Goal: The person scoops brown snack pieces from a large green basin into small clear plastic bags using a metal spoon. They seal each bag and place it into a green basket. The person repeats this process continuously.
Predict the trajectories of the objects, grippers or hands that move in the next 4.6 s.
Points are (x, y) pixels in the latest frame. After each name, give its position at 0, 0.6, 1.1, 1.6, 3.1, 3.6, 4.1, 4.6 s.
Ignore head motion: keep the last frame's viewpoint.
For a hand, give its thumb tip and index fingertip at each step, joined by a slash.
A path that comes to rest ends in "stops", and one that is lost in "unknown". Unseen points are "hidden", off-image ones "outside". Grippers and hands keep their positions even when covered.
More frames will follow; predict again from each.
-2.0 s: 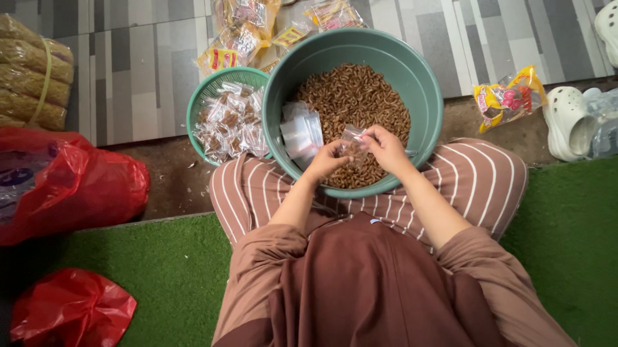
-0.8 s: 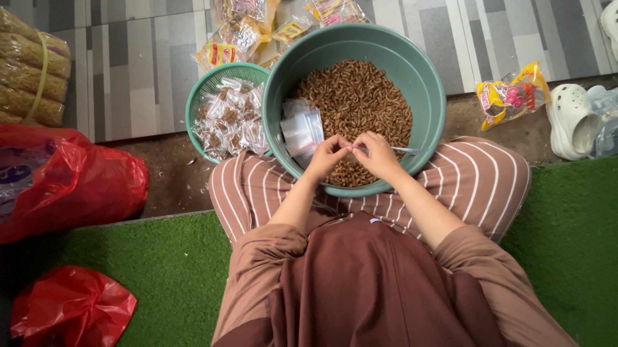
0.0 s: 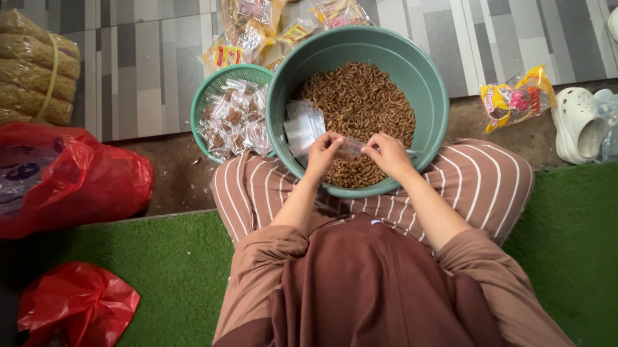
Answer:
small clear plastic bag: (351, 147) (234, 95) hidden hidden hidden hidden hidden hidden
small clear plastic bag: hidden hidden hidden (326, 144) (355, 160) (351, 155) (349, 147) (367, 155)
left hand: (340, 141)/(342, 141) (225, 92)/(221, 91) (318, 145)/(319, 142) (323, 138)/(322, 135) (354, 155)/(354, 157) (353, 157)/(351, 158) (354, 154)/(349, 157) (361, 166)/(364, 144)
right hand: (364, 150)/(372, 149) (363, 156)/(365, 151) (360, 174)/(362, 167) (358, 164)/(360, 151) (358, 161)/(359, 160) (358, 158)/(359, 156) (362, 154)/(355, 150) (367, 160)/(365, 145)

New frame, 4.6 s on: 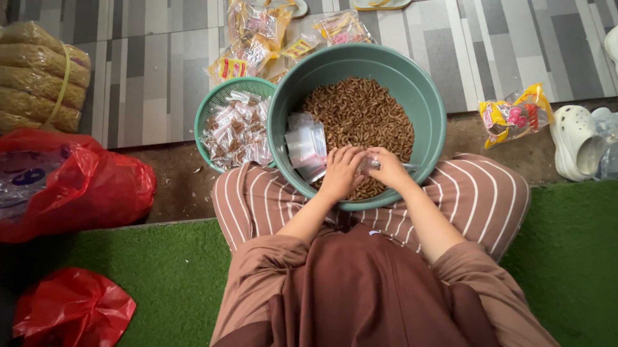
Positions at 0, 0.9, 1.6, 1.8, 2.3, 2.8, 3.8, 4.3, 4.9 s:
metal spoon: (405, 166) (388, 162) (375, 159) (369, 161) (369, 163) (367, 163) (372, 158) stops
small clear plastic bag: (368, 165) (339, 155) (338, 154) (338, 154) (331, 152) (329, 151) (345, 158) stops
left hand: (361, 176)/(364, 154) (350, 159)/(340, 148) (349, 158)/(337, 147) (348, 157)/(337, 147) (342, 154)/(332, 145) (340, 153)/(329, 144) (347, 168)/(343, 151) (351, 170)/(346, 151) (352, 168)/(348, 153)
right hand: (367, 170)/(365, 155) (396, 164)/(393, 163) (381, 163)/(374, 158) (378, 165)/(371, 163) (375, 166)/(367, 161) (374, 164)/(367, 162) (383, 158)/(375, 158) (383, 158)/(376, 155) (392, 157)/(384, 155)

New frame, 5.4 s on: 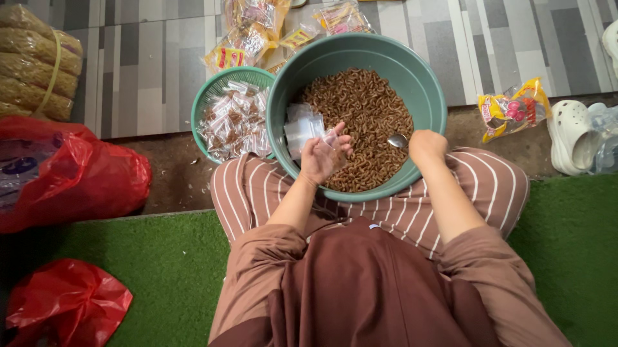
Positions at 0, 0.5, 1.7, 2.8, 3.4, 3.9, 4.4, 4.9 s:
metal spoon: (408, 145) (394, 149) (403, 149) stops
small clear plastic bag: (332, 145) (343, 147) (353, 148) (350, 143) (347, 147) (350, 144) (352, 150) (356, 144)
left hand: (320, 138)/(342, 126) (353, 154)/(346, 131) (343, 151)/(349, 138) (345, 150)/(348, 151) (345, 150)/(350, 150) (340, 143)/(352, 143) (345, 147)/(354, 149) (351, 156)/(352, 151)
right hand: (420, 141)/(420, 144) (403, 148)/(404, 146) (366, 144)/(364, 142) (354, 158)/(354, 155) (353, 158)/(354, 159) (359, 150)/(355, 153) (361, 145)/(355, 145) (370, 138)/(363, 137)

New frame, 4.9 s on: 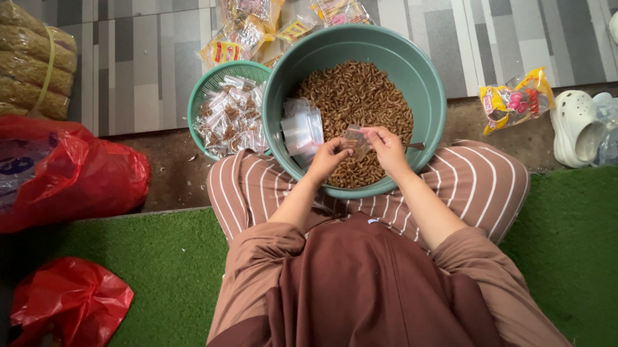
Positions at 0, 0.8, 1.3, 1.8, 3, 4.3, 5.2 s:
metal spoon: (407, 146) (407, 146) (407, 146) (407, 146) hidden (377, 147) (388, 136)
small clear plastic bag: (355, 140) (356, 140) (355, 143) (352, 151) (353, 146) (328, 135) (331, 136)
left hand: (351, 151)/(352, 146) (345, 145)/(349, 145) (349, 152)/(348, 147) (348, 151)/(350, 152) (343, 142)/(348, 144) (322, 133)/(325, 127) (323, 133)/(328, 123)
right hand: (370, 133)/(362, 132) (356, 152)/(354, 149) (358, 150)/(354, 145) (354, 152)/(353, 147) (366, 141)/(364, 138) (390, 147)/(383, 147) (402, 139)/(398, 137)

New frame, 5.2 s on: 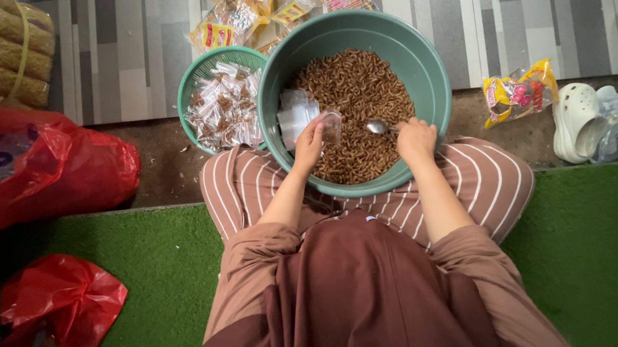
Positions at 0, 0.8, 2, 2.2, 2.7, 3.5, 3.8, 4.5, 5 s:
metal spoon: (389, 128) (387, 139) (376, 138) (374, 134) (377, 131) (399, 142) (411, 140) stops
small clear plastic bag: (330, 128) (331, 127) (331, 126) (331, 125) (345, 143) (329, 132) (346, 138) (348, 145) (349, 145)
left hand: (322, 125)/(327, 114) (325, 125)/(328, 114) (324, 124)/(328, 113) (325, 125)/(327, 113) (339, 142)/(340, 129) (321, 127)/(326, 125) (340, 139)/(340, 137) (346, 141)/(343, 141) (347, 146)/(346, 145)
right hand: (403, 132)/(398, 130) (402, 142)/(394, 137) (395, 139)/(386, 137) (395, 135)/(387, 132) (399, 135)/(394, 131) (409, 137)/(411, 137) (366, 140)/(366, 131) (359, 147)/(356, 128) (355, 147)/(349, 131)

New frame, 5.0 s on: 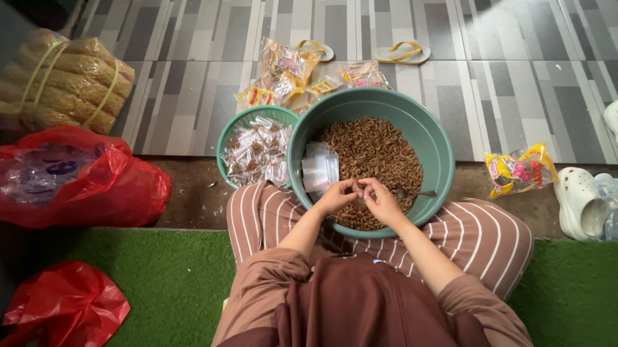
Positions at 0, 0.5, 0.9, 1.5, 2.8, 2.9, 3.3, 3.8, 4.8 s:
left hand: (359, 196)/(358, 195) (356, 188)/(355, 189) (348, 179)/(348, 181) (320, 160)/(315, 144) (367, 189)/(364, 187) (365, 190)/(362, 185) (353, 181)/(347, 172) (366, 196)/(364, 199) (363, 202)/(362, 200)
right hand: (366, 197)/(361, 182) (365, 194)/(364, 176) (372, 191)/(375, 177) (371, 194)/(373, 178) (366, 196)/(366, 193) (369, 192)/(368, 192) (370, 192)/(369, 197) (366, 202)/(369, 202) (373, 196)/(375, 193)

